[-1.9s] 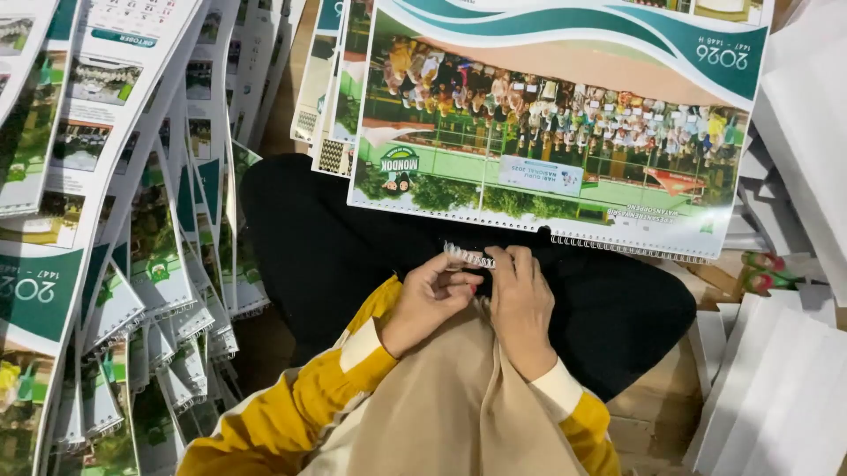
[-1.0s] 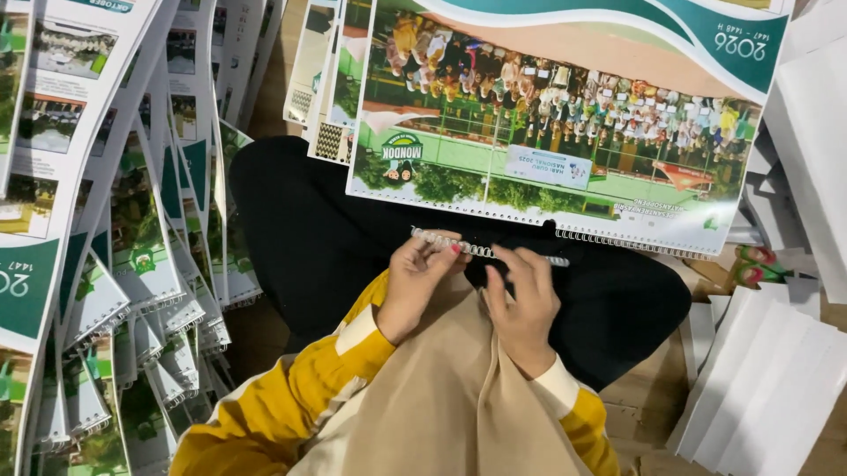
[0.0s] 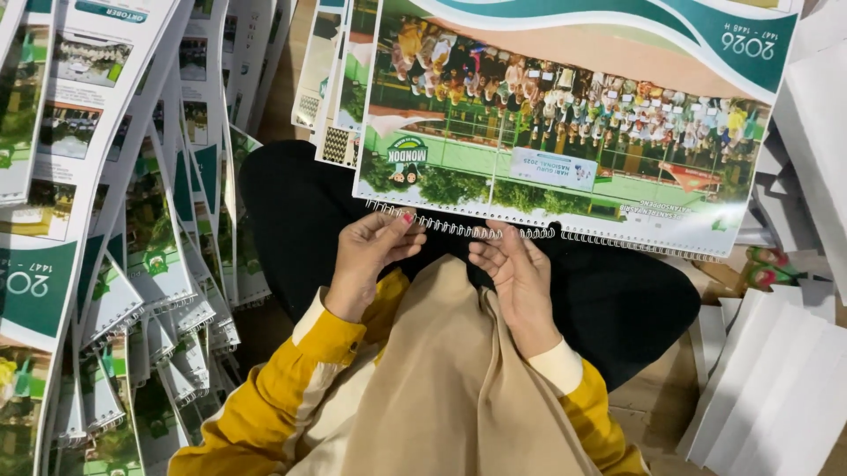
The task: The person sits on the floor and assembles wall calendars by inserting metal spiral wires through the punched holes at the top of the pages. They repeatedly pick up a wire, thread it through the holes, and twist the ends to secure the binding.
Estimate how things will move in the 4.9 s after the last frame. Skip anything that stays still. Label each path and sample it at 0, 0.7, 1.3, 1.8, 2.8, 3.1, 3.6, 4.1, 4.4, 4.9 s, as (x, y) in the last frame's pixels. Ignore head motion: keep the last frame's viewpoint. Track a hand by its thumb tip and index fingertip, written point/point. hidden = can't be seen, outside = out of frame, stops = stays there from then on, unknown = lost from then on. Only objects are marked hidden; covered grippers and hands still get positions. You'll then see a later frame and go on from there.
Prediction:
left hand: (408, 216)/(410, 223) (404, 202)/(400, 211) (410, 201)/(402, 206) (411, 201)/(405, 205) (391, 202)/(395, 200) (392, 198)/(396, 201) (391, 196)/(390, 199) (396, 193)/(386, 190) (401, 200)/(391, 194) (415, 200)/(406, 202)
right hand: (511, 231)/(491, 222) (503, 217)/(489, 232) (507, 217)/(496, 234) (508, 216)/(495, 230) (500, 219)/(492, 240) (497, 218)/(490, 237) (496, 216)/(491, 232) (473, 220)/(475, 227) (476, 218)/(476, 221) (489, 215)/(483, 222)

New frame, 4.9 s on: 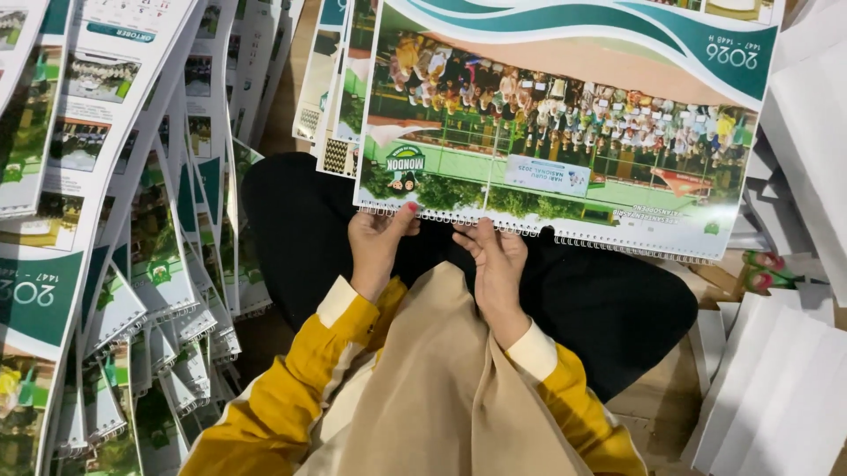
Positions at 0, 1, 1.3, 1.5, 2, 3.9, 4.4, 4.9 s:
white spiral binding wire: (447, 219) (450, 223) (450, 222) (447, 225) (389, 222) hidden hidden hidden
2026 wall calendar: (559, 112) (559, 116) (560, 115) (561, 119) (515, 109) hidden hidden hidden
left hand: (412, 208)/(403, 210) (411, 211)/(400, 213) (428, 209)/(415, 218) (440, 210)/(425, 230) (448, 231)/(431, 235) unknown
right hand: (484, 221)/(478, 228) (508, 223)/(509, 236) (494, 222)/(499, 231) (495, 225)/(500, 237) (613, 273)/(612, 269) (596, 242)/(567, 242) (563, 242)/(552, 233) (711, 235)/(701, 233)

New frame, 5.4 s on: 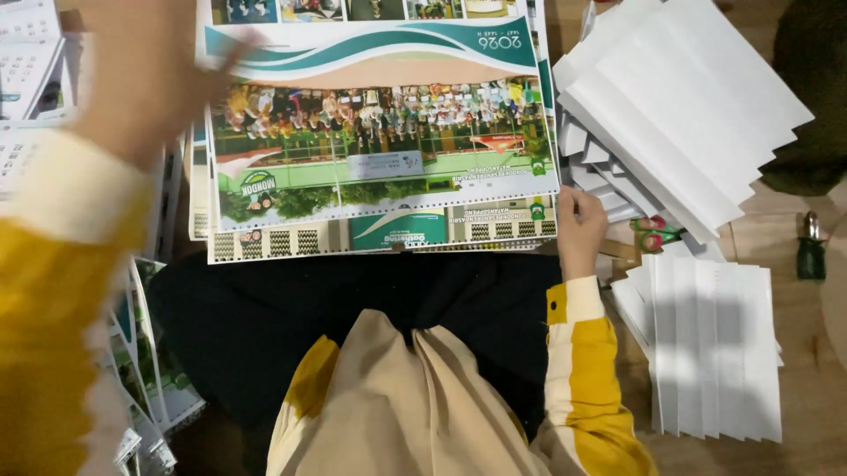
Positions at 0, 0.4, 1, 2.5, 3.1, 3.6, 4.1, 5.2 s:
2026 wall calendar: (381, 106) (389, 106) (373, 93) (385, 158) (383, 159) (380, 156) (381, 155) (386, 146)
left hand: (331, 93)/(312, 35) (441, 202)/(448, 161) (421, 163)/(428, 158) (437, 252)/(449, 237) (438, 253)/(448, 239) (437, 259)/(448, 241) (442, 256)/(448, 240) (449, 231)/(449, 228)
right hand: (568, 194)/(563, 190) (580, 170)/(580, 172) (550, 166)/(531, 165) (517, 250)/(489, 241) (491, 251)/(458, 261) (482, 255)/(447, 265) (471, 245)/(461, 260) (519, 245)/(486, 245)

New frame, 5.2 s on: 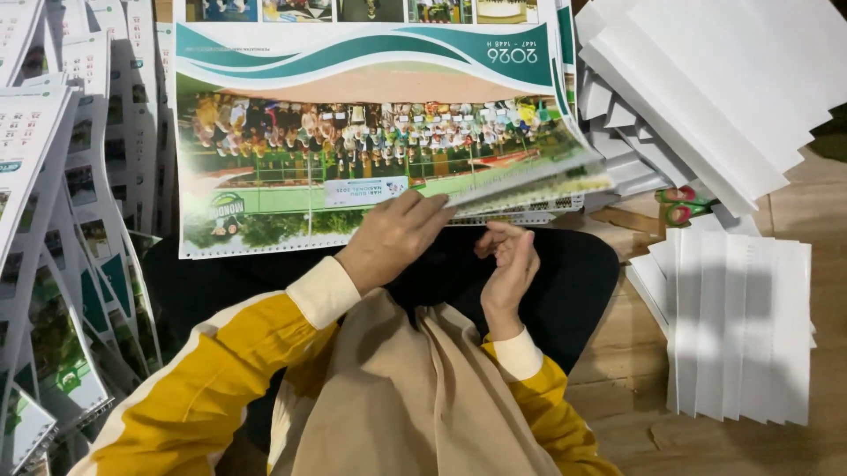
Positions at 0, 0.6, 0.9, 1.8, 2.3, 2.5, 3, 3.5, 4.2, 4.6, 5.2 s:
2026 wall calendar: (377, 119) (378, 123) (384, 115) (333, 175) (341, 170) (340, 171) (358, 157) (355, 100) (365, 105) (365, 101) (358, 98)
left hand: (445, 216)/(446, 212) (447, 211)/(439, 208) (457, 215)/(489, 200) (388, 318)/(411, 301) (221, 256)/(163, 225) (172, 261)/(153, 241) (214, 222)/(192, 198) (211, 116)/(188, 105) (412, 171)/(468, 151) (419, 184)/(446, 175) (417, 135)/(441, 125)
right hand: (526, 229)/(490, 228) (511, 218)/(504, 224) (518, 210)/(510, 220) (584, 228)/(534, 225) (521, 244)/(519, 227) (508, 243)/(517, 213) (520, 221)/(534, 193) (534, 159)/(540, 136) (614, 157)/(599, 153) (586, 182)/(581, 175) (601, 139)/(572, 123)

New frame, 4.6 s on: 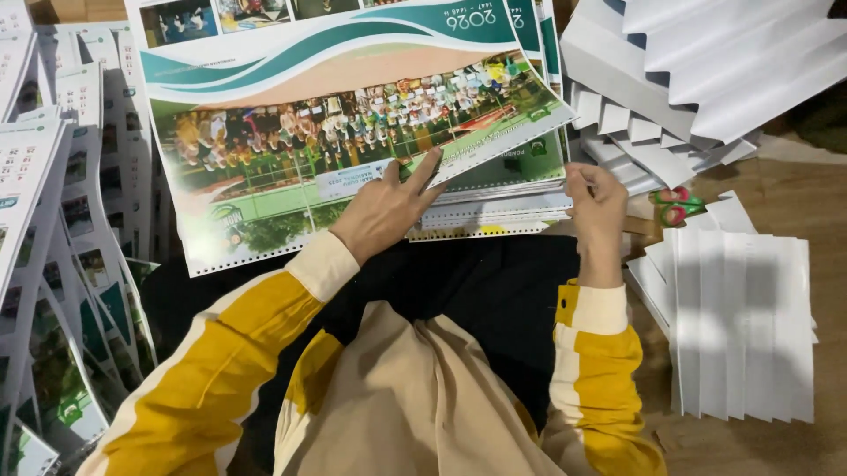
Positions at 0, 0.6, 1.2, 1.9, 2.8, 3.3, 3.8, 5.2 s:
2026 wall calendar: (347, 119) (342, 115) (336, 170) (354, 166) (371, 167) (395, 144) (428, 53) (358, 143)
left hand: (413, 196)/(438, 183) (407, 146)/(430, 133) (417, 337)/(443, 321) (439, 325)/(477, 318) (202, 287)/(178, 278) (225, 166)/(221, 161) unknown
right hand: (575, 174)/(569, 168) (589, 129)/(557, 118) (555, 171)/(533, 162) (542, 189)/(536, 165) (537, 152)/(535, 140) (556, 114)/(555, 86) (621, 41)/(714, 25) (531, 165)/(555, 143)

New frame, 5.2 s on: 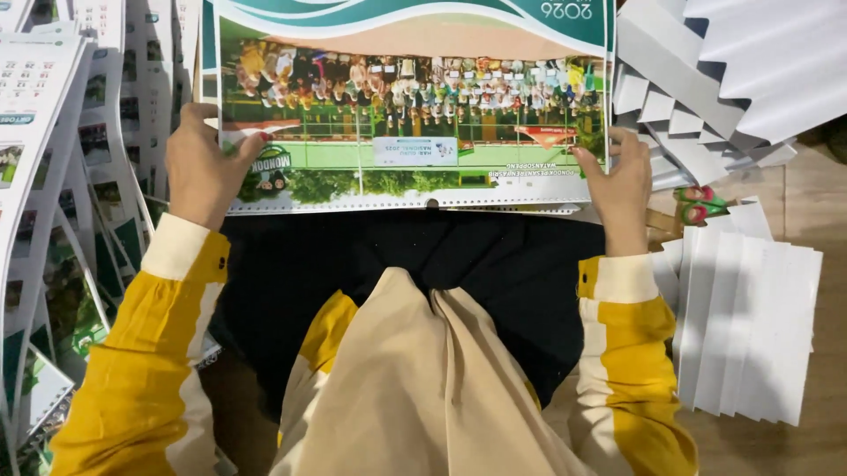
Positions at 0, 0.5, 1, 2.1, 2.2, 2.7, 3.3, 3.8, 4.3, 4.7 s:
white spiral binding wire: hidden hidden hidden hidden hidden (607, 248) (509, 249) (519, 222) (528, 217) (548, 242)
pleated white paper sheet: (748, 325) (748, 325) (785, 303) (755, 318) (753, 319) (749, 326) stops
right hand: (581, 152)/(610, 133) (770, 288)/(770, 281) (743, 310)/(758, 324) (742, 304)/(754, 320) (736, 308)/(751, 322) (656, 267)/(656, 265) (581, 259)/(585, 249) (570, 221)/(560, 224) (566, 211)/(554, 227) (597, 224)/(587, 229)

